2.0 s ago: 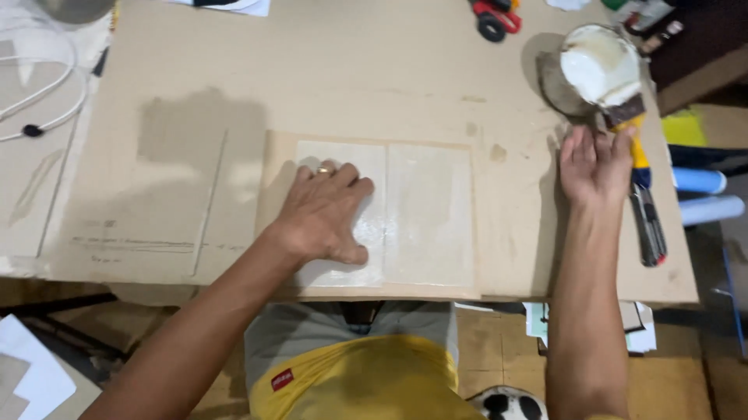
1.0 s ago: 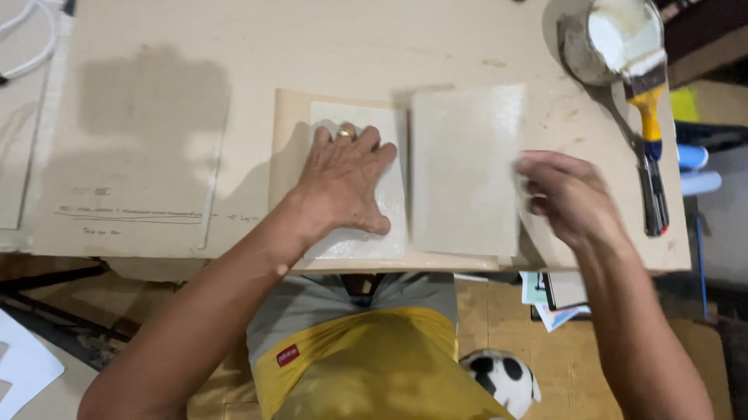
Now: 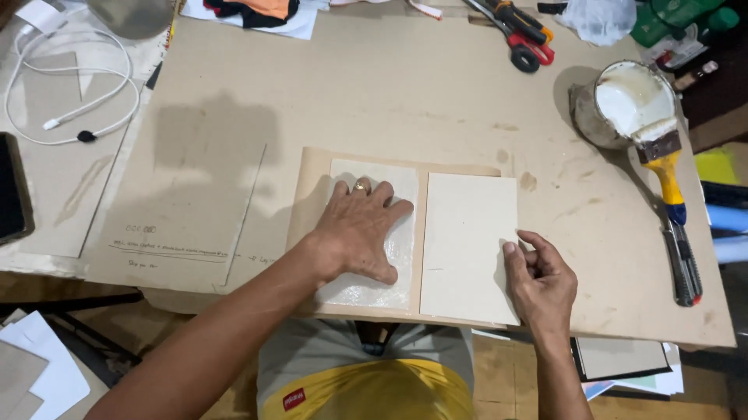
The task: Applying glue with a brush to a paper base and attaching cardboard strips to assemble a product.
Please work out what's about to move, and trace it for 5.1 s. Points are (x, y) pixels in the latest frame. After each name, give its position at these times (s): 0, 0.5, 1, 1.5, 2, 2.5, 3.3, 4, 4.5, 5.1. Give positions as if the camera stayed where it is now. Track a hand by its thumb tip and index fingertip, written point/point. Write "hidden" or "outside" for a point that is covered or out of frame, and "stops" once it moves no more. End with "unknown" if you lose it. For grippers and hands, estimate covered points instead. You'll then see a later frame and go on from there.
grey cardboard panel: (470, 247) (459, 244) (460, 239) (462, 237) (458, 241) (454, 243) (465, 237) (485, 241) stops
left hand: (382, 272)/(402, 218) (382, 271)/(411, 214) (384, 269)/(415, 215) (384, 268)/(415, 213) (395, 278)/(420, 212) (395, 270)/(416, 212) (352, 259)/(313, 204) (342, 252)/(315, 186) (320, 240)/(336, 246) (329, 284)/(334, 294)
right hand: (510, 247)/(518, 236) (498, 243)/(507, 231) (486, 243)/(508, 230) (487, 242)/(510, 231) (485, 244)/(505, 233) (480, 245)/(499, 232) (445, 252)/(461, 213) (474, 178)/(481, 171) (443, 2)/outside outside

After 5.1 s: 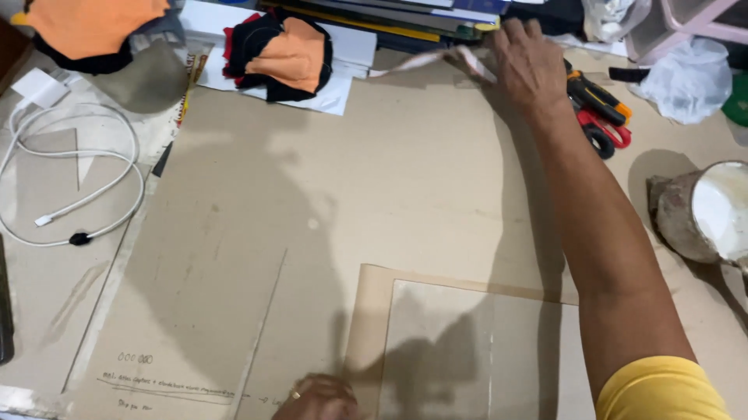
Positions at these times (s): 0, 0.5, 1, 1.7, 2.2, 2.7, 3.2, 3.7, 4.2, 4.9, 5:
grey cardboard panel: (438, 356) (438, 356) (438, 356) (418, 407) (377, 367) (370, 347) stops
thin grey cardboard strip: (262, 333) (262, 333) (262, 333) (262, 333) (262, 333) (262, 333) (262, 333) (262, 333) (262, 333) (261, 297) (261, 293)
flat wooden stick: hidden (630, 91) (574, 398) outside outside (477, 409) (489, 403) (488, 375) (476, 377) (467, 376) (471, 390)
left hand: (345, 404)/(350, 412) (346, 392)/(336, 357) outside/(340, 356) outside/(361, 342) (327, 411)/(331, 360) outside/(464, 419) outside/(482, 399) outside/(481, 375) outside/(480, 393) (254, 314)/(243, 304) (247, 309)/(237, 293)
right hand: (495, 65)/(496, 42) (553, 87)/(549, 68) (536, 379)/(524, 343) outside (498, 417)/(501, 389) outside/(584, 416) outside (555, 414)/(560, 389) (479, 396)/(467, 364) outside/(466, 391) outside/(466, 399)

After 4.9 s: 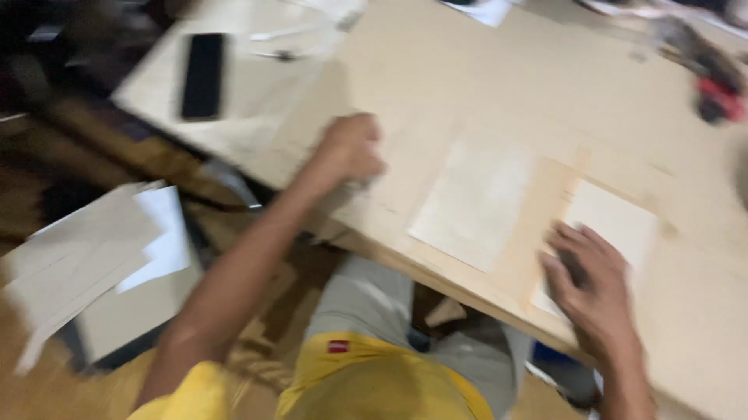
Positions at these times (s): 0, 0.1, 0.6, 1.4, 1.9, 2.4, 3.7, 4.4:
thin grey cardboard strip: (385, 149) (386, 147) (449, 218) (456, 328) (452, 328) (457, 332) (515, 246) (564, 225)
flat wooden stick: (557, 222) (559, 231) (553, 227) (545, 245) (543, 255) (561, 257) (555, 254) (556, 250)
left hand: (376, 162)/(366, 155) (372, 155)/(368, 141) (427, 240)/(438, 207) (439, 345)/(493, 291) (433, 342)/(480, 295) (439, 343)/(484, 300) (490, 267)/(505, 250) (544, 237)/(553, 228)
right hand: (545, 261)/(547, 241) (547, 254)/(549, 243) (592, 154)/(589, 149) (586, 161)/(585, 158) (580, 175)/(582, 171) (535, 271)/(546, 237) (539, 272)/(548, 253) (548, 271)/(549, 264)

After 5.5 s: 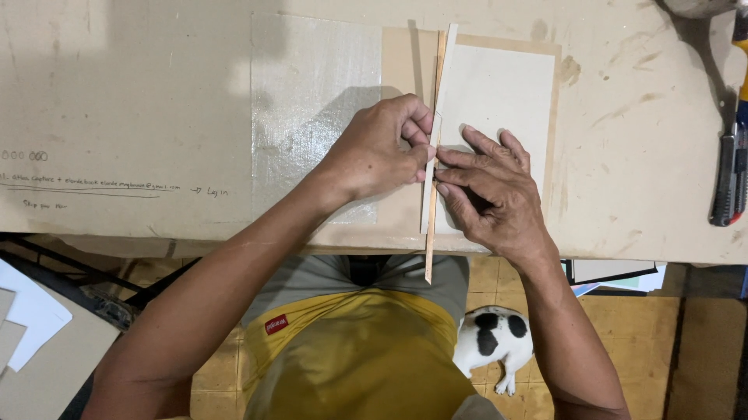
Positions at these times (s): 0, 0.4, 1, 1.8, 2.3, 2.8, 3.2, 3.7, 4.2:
thin grey cardboard strip: (437, 128) (438, 127) (437, 128) (430, 144) (432, 147) (432, 146) (429, 153) stops
left hand: (420, 151)/(431, 136) (418, 150)/(431, 134) (418, 152)/(431, 135) (420, 157)/(426, 138) (414, 156)/(430, 135) (436, 111)/(433, 86) (441, 90)/(456, 55) (449, 92)/(442, 68) (412, 58)/(438, 15)
right hand: (438, 185)/(435, 179) (437, 185)/(433, 179) (422, 207)/(435, 178) (422, 209)/(435, 178) (424, 212)/(434, 175) (425, 209)/(434, 174) (434, 203)/(432, 173) (437, 216)/(423, 175) (434, 290)/(444, 240)

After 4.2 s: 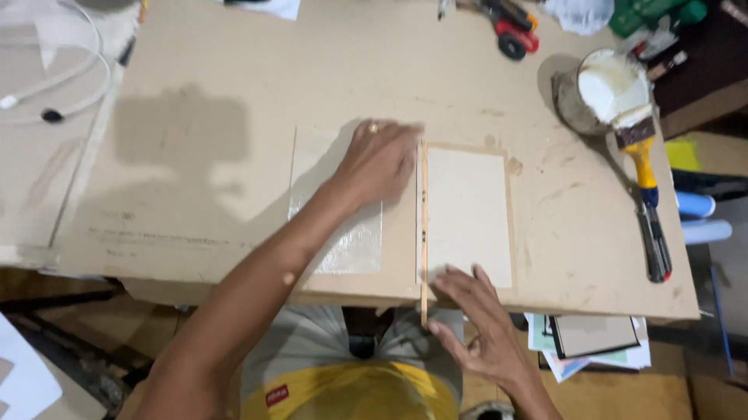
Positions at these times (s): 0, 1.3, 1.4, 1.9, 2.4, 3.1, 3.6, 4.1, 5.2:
flat wooden stick: (424, 231) (419, 212) (433, 204) (401, 202) (397, 194) (398, 184) (400, 195) (412, 193) (417, 193)
left hand: (406, 153)/(422, 128) (418, 218)/(421, 183) (416, 217)/(440, 200) (391, 220)/(431, 194) (404, 256)/(402, 223) (391, 225)/(397, 201) (400, 226)/(404, 224) (412, 264)/(410, 220) (419, 273)/(418, 219)
right hand: (431, 327)/(436, 281) (402, 343)/(403, 334) (437, 332)/(445, 330) (434, 304)/(434, 280) (464, 262)/(465, 262) (454, 253)/(469, 240) stops

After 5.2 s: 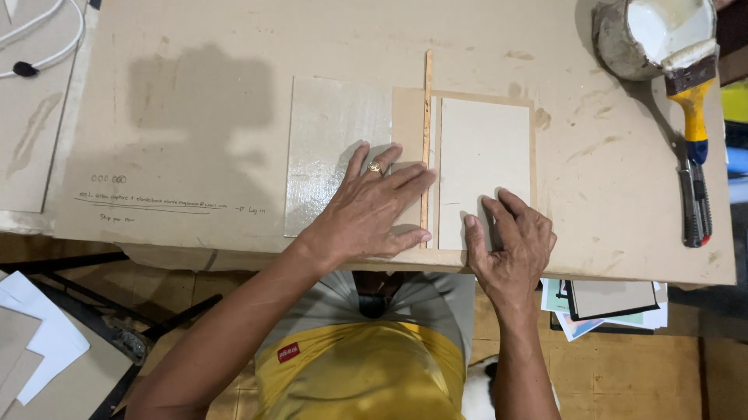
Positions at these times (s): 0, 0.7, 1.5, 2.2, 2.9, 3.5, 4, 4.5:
grey cardboard panel: (339, 159) (339, 159) (350, 88) (350, 151) (369, 159) stops
left hand: (428, 237)/(428, 178) (357, 158)/(353, 118) (226, 154)/(264, 103) (291, 184)/(286, 150) (346, 192)/(314, 157) (353, 195)/(322, 161) stops
right hand: (468, 214)/(482, 200) (505, 207)/(501, 187) (442, 111)/(448, 106) (427, 213)/(421, 199) (422, 216)/(422, 208) stops

